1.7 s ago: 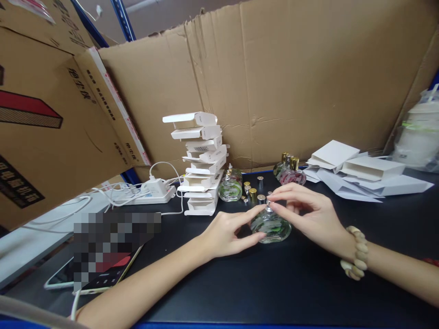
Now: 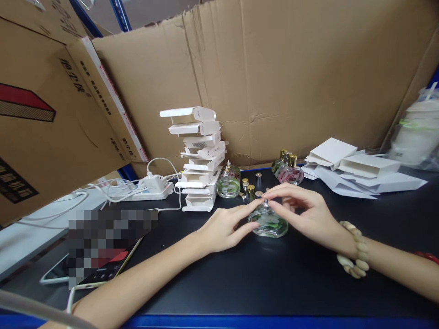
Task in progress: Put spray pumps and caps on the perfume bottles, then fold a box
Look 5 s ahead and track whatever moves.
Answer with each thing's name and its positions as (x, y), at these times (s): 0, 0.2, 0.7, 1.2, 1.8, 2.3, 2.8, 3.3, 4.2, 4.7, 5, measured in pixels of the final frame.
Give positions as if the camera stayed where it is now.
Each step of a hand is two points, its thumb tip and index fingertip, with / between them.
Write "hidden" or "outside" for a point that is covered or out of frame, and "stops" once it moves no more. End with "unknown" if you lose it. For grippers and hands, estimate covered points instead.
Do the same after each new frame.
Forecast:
green glass perfume bottle: (270, 221) (269, 222) (266, 224) (251, 231) (243, 235) (252, 233) (261, 232) (262, 229) (267, 216) (290, 183) (291, 182)
silver bottle cap: (259, 195) (259, 195) (259, 195) (259, 195) (257, 204) (261, 199) (270, 185) (261, 205) (271, 196) (295, 163) (297, 164)
left hand: (257, 226)/(263, 198) (257, 227)/(264, 199) (258, 233)/(259, 211) (262, 244)/(241, 240) (264, 250)/(236, 244) (262, 250)/(237, 244) (258, 234)/(257, 218) (258, 234)/(251, 226) (254, 242)/(245, 233) (249, 231)/(241, 235) (248, 232)/(241, 235)
right hand: (270, 203)/(263, 202) (269, 204)/(263, 202) (272, 195)/(266, 190) (261, 201)/(253, 191) (257, 206)/(253, 197) (263, 202)/(256, 194) (274, 186)/(267, 175) (267, 208)/(256, 198) (275, 216)/(264, 192) (299, 185)/(285, 173) (293, 191)/(286, 170)

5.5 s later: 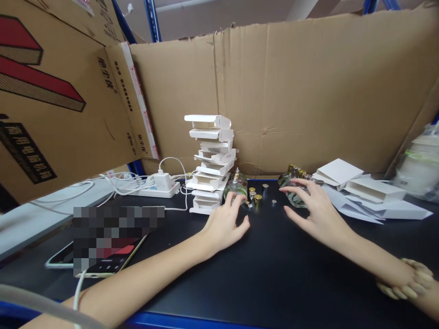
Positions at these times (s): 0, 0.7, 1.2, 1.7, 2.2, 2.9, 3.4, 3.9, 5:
green glass perfume bottle: (236, 190) (237, 192) (238, 192) (238, 191) (239, 193) (237, 193) (235, 196) (232, 204) (234, 207)
small silver spray pump: (274, 203) (274, 203) (274, 203) (274, 203) (275, 208) (278, 214) stops
left hand: (246, 216)/(246, 202) (241, 214)/(243, 193) (241, 216)/(242, 204) (242, 214)/(242, 208) (242, 214)/(241, 201) (240, 216)/(237, 206) (240, 209)/(236, 206) (243, 208)/(235, 210) (238, 209)/(238, 218)
right hand: (287, 205)/(281, 193) (279, 220)/(273, 218) (279, 222)/(271, 218) (274, 223)/(266, 210) (274, 218)/(266, 210) (279, 214)/(272, 213) (281, 216)/(276, 217) stops

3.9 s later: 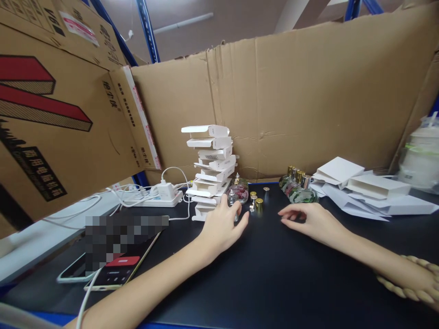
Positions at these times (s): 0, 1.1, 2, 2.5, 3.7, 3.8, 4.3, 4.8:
green glass perfume bottle: (234, 209) (236, 213) (245, 211) (263, 218) (283, 232) stops
small silver spray pump: (282, 218) (282, 216) (282, 216) (281, 203) (282, 212) stops
left hand: (244, 213)/(237, 216) (239, 214)/(240, 223) (244, 217)/(246, 223) (254, 233)/(259, 229) (261, 247)/(277, 239) stops
right hand: (284, 220)/(278, 219) (284, 221)/(278, 218) (284, 221)/(278, 218) (281, 205)/(278, 204) (281, 213)/(277, 211) (282, 211)/(277, 209) stops

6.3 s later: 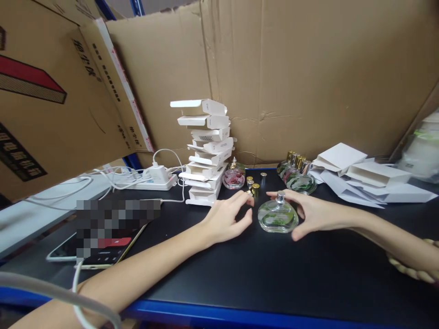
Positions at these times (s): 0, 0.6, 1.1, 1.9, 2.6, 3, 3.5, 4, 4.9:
silver bottle cap: (263, 179) (263, 179) (272, 178) (294, 176) (299, 188) (298, 193) (297, 195) (300, 193) (297, 199)
left hand: (250, 212)/(252, 209) (267, 227)/(261, 207) (259, 224)/(260, 202) (252, 220)/(257, 201) (255, 232)/(275, 221) stops
right hand: (287, 233)/(268, 204) (268, 198)/(257, 187) (263, 189)/(253, 175) (296, 175)/(285, 168) (304, 184)/(285, 183) (287, 193)/(278, 194) (283, 194)/(279, 197) (288, 191)/(278, 189) (283, 196)/(275, 196)

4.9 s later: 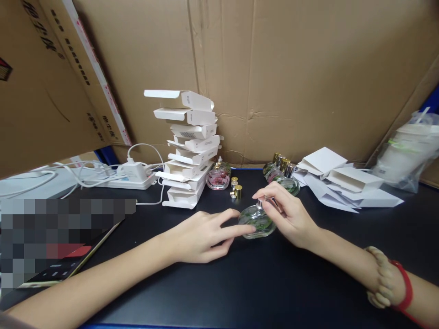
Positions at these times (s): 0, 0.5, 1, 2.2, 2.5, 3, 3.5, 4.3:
silver bottle cap: (276, 206) (277, 202) (283, 200) (277, 202) (277, 206) (274, 203) (276, 200) (271, 200)
right hand: (262, 202)/(254, 202) (261, 200)/(256, 201) (265, 197)/(258, 197) (257, 202)/(256, 199) (257, 202)/(254, 200) (256, 202)/(247, 197) (264, 196)/(255, 192) (260, 200)/(254, 200)

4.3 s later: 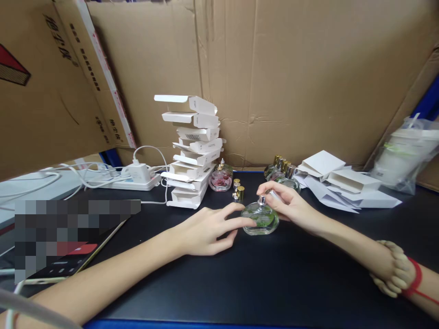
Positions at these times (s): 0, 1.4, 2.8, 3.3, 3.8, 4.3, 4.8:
green glass perfume bottle: (260, 218) (261, 218) (261, 218) (263, 219) (263, 219) (263, 220) (280, 212)
silver bottle cap: (275, 196) (271, 190) (276, 192) (278, 182) (266, 199) (263, 201) (283, 194)
right hand: (264, 197)/(258, 198) (269, 185)/(259, 182) (271, 187)/(261, 191) (281, 178)/(272, 169) (269, 191)/(254, 192) (262, 203)/(254, 199) (274, 210)/(268, 199)

